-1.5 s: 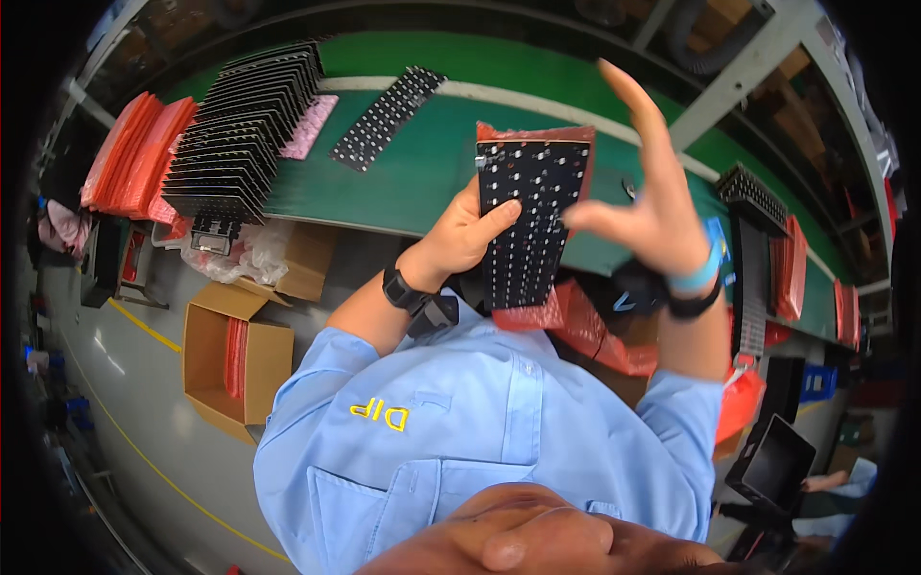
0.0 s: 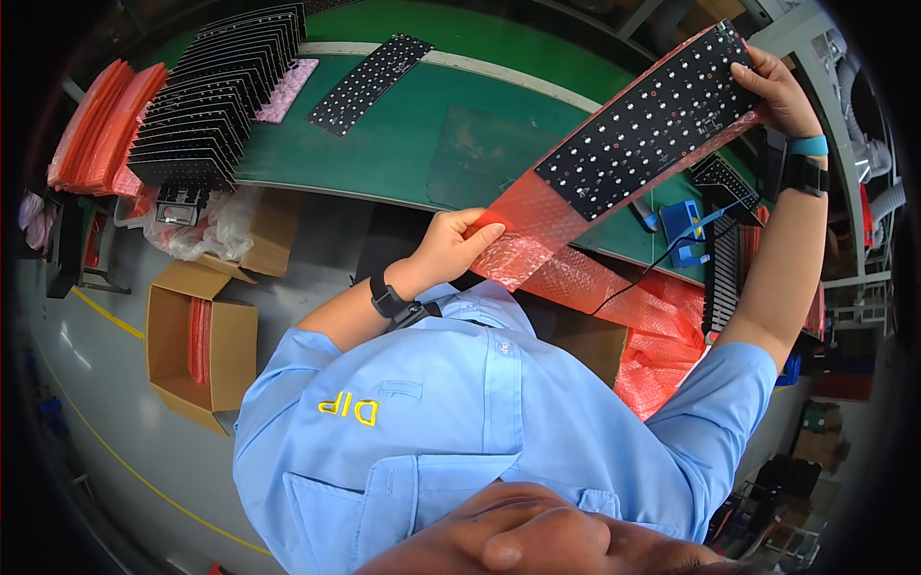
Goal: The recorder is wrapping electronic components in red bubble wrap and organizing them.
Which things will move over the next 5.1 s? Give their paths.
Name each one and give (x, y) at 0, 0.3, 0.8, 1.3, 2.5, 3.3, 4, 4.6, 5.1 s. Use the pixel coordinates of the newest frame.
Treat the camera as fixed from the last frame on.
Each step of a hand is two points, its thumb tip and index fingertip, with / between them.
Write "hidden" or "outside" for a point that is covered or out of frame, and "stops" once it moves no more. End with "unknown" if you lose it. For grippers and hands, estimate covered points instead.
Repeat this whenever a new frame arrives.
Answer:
long red bubble wrap strip: (530, 230) (533, 217) (528, 183) (508, 188) (507, 173) (520, 159) (484, 225) (479, 241) (482, 251)
black circuit board: (328, 4) (328, 4) (328, 4) (328, 4) (328, 4) (412, 7) (573, 125) (517, 114) (506, 136)
left hand: (498, 230)/(508, 226) (506, 238)/(517, 231) (508, 226)/(526, 226) (475, 260)/(480, 249) (475, 209)/(470, 197) (371, 21)/(365, 13) (489, 200)/(480, 191) (480, 218)/(468, 194) (484, 217)/(476, 195)
right hand: (732, 66)/(712, 48) (725, 62)/(709, 47) (593, 108)/(584, 100) (504, 213)/(507, 200) (494, 225)/(497, 193) (489, 241)/(495, 208) (534, 180)/(521, 179) (534, 180)/(559, 189) (543, 120)/(554, 111)

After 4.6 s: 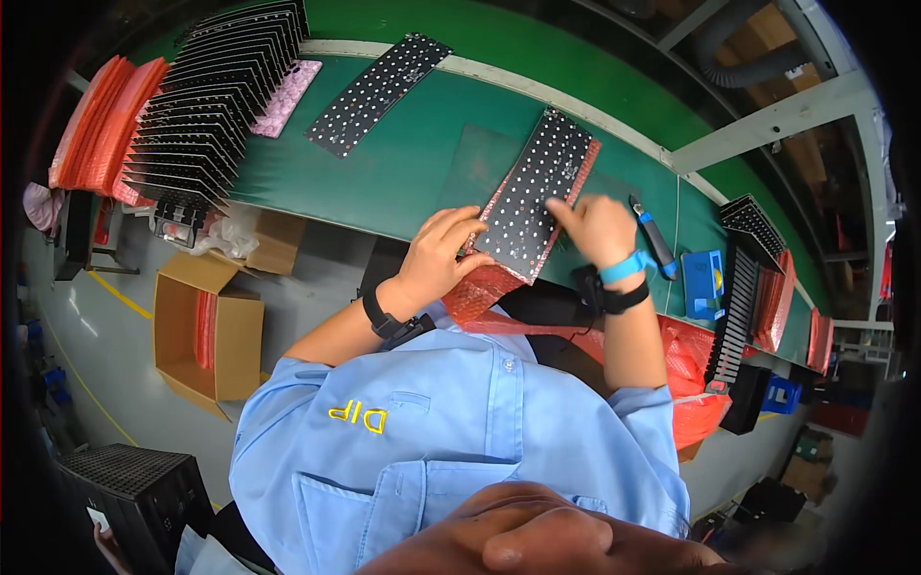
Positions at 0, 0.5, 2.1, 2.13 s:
long red bubble wrap strip: (486, 280) (491, 284) (553, 243) (553, 231)
black circuit board: (535, 191) (515, 195) (679, 162) (681, 189)
left hand: (490, 258)/(479, 232) (494, 257)/(487, 232) (516, 299)/(516, 296) (508, 283)/(508, 279)
right hand: (553, 216)/(580, 227) (571, 140)/(584, 130) (738, 147)/(738, 100) (708, 151)/(702, 113)

